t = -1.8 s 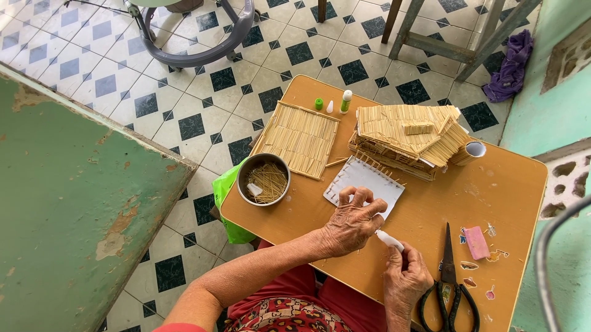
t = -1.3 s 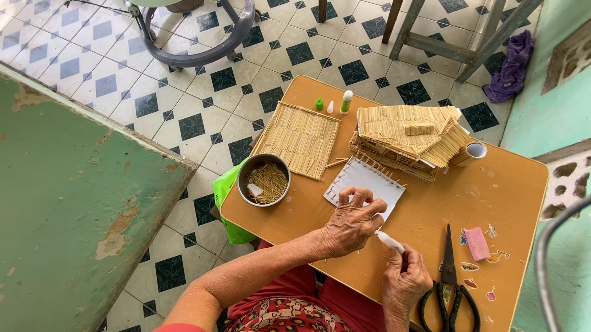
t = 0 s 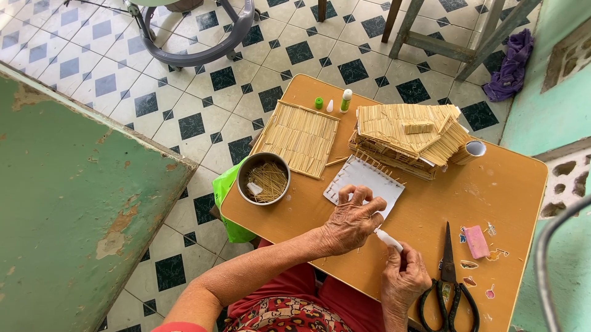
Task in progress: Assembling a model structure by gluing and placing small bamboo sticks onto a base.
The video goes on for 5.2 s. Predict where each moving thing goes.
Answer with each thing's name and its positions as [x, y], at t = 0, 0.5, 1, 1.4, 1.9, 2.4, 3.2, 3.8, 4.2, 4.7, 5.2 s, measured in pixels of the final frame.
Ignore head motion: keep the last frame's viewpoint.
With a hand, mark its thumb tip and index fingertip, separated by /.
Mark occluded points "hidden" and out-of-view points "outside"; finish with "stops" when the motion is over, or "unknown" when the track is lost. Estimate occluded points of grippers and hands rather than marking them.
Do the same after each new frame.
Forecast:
white glue bottle: [389, 240] [388, 240] [389, 240] [388, 240] [388, 241] [393, 241] [397, 242] [400, 242] [400, 242] [404, 244] [400, 277]
left hand: [368, 218]/[371, 220] [369, 220]/[371, 221] [370, 220]/[371, 223] [367, 221]/[370, 222] [368, 220]/[370, 221] [373, 219]/[370, 222] [372, 219]/[370, 221] [370, 218]/[369, 221] [371, 219]/[371, 221] [372, 219]/[375, 222] [393, 283]/[392, 270]
right hand: [393, 243]/[397, 243] [392, 243]/[397, 244] [391, 244]/[397, 243] [391, 243]/[396, 244] [390, 245]/[397, 245] [396, 246]/[403, 249] [400, 248]/[407, 250] [404, 248]/[409, 250] [403, 249]/[409, 250] [408, 252]/[412, 250] [401, 283]/[393, 269]

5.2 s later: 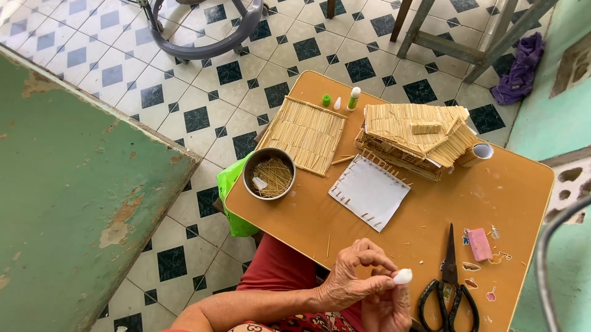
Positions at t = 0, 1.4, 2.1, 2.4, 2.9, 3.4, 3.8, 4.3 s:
white glue bottle: [402, 277] [390, 256] [456, 202] stops
left hand: [395, 281]/[395, 269] [355, 264]/[355, 248] [346, 257]/[348, 242] stops
right hand: [402, 282]/[395, 268] [388, 263]/[400, 252] [452, 205]/[463, 204] [446, 203]/[459, 206] [446, 204]/[458, 207] [446, 207]/[463, 206] [413, 227]/[421, 219] [413, 200]/[416, 187]

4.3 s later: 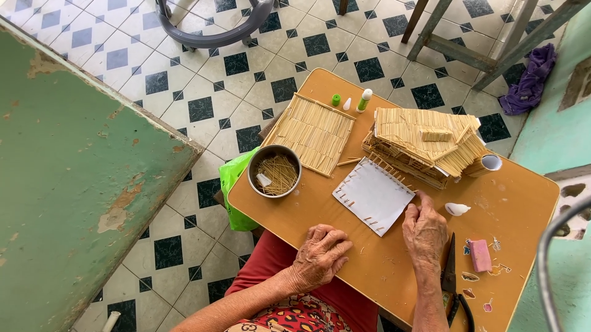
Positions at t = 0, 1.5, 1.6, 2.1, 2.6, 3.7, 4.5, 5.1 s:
white base with stick railing: [374, 196] [367, 212] stops
left hand: [347, 255]/[350, 244] [335, 251]/[338, 240] [334, 251]/[338, 241] [330, 248]/[332, 238] [320, 238]/[325, 230] [316, 215]/[324, 212] [317, 236]/[313, 219] [285, 179]/[289, 167]
right hand: [417, 206]/[421, 193] [395, 246]/[399, 246] [395, 247]/[399, 248] [397, 247]/[398, 249] [398, 248]/[399, 249] [400, 248]/[401, 249] [413, 263]/[416, 257] [339, 265]/[341, 258]

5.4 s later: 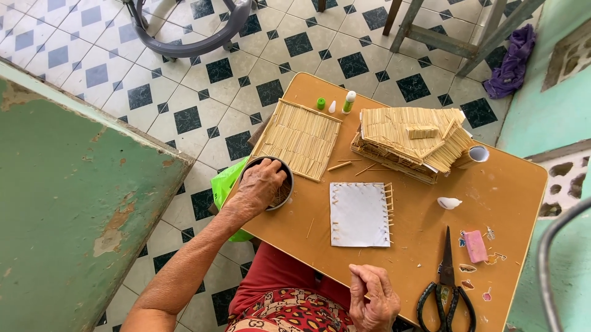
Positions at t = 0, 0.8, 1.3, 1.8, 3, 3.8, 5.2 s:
thin bamboo stick: hidden hidden hidden hidden [271, 190] [263, 184] [284, 203]
left hand: [272, 186]/[282, 176] [264, 186]/[269, 185] [260, 187]/[267, 183] [257, 181]/[261, 182] [261, 188]/[261, 188] [259, 183]/[262, 180] [286, 212]/[291, 202]
right hand: [352, 272]/[353, 267] [349, 273]/[350, 266] [348, 271]/[347, 264] [346, 271]/[345, 264] [287, 221]/[297, 195] [266, 186]/[264, 184] [286, 208]/[286, 201]

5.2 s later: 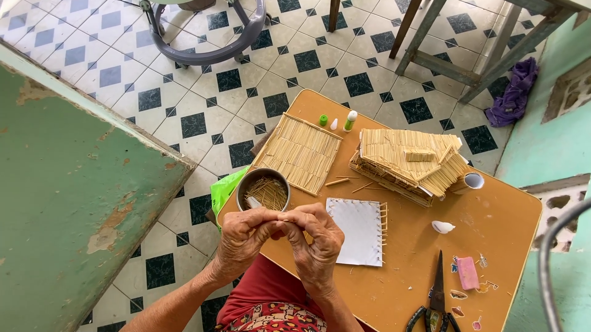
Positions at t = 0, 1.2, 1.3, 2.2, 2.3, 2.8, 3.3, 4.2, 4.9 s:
thin bamboo stick: [281, 216] [351, 316] [356, 308] [389, 284] [389, 284] [388, 286] [380, 305] [399, 297] [391, 307]
left hand: [282, 225]/[287, 215] [351, 320]/[348, 326] [358, 313]/[361, 313] [355, 317]/[358, 316] [355, 318]/[359, 317] [361, 313]/[365, 309] [371, 307]/[370, 305] [361, 304]/[365, 301] [376, 308]/[381, 303]
right hand: [282, 221]/[283, 214] [373, 326]/[366, 308] [360, 317]/[360, 305] [389, 283]/[394, 281] [389, 284]/[394, 281] [390, 291]/[394, 289] [372, 301]/[373, 295] [394, 291]/[398, 291] [382, 303]/[382, 300]

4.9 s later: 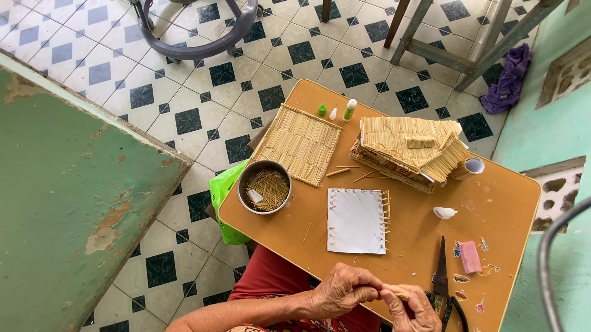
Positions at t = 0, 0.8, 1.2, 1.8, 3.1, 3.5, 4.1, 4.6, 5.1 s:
pink rectangular block: [469, 256] [469, 256] [469, 256] [466, 254] [521, 291] [536, 305] [481, 271] stops
left hand: [380, 293]/[385, 288] [391, 293]/[392, 286] [383, 288]/[384, 288] [383, 286]/[381, 287] [381, 285]/[380, 286] [381, 285]/[381, 286] [382, 286]/[380, 287] [382, 284]/[382, 285] [389, 294]/[390, 300]
right hand: [385, 288]/[385, 285] [388, 289]/[388, 281] [476, 262]/[482, 257] [461, 257]/[477, 256] [526, 288]/[529, 293] [535, 302]/[541, 314] [486, 276]/[500, 269] [464, 287]/[466, 279] [392, 295]/[394, 283]

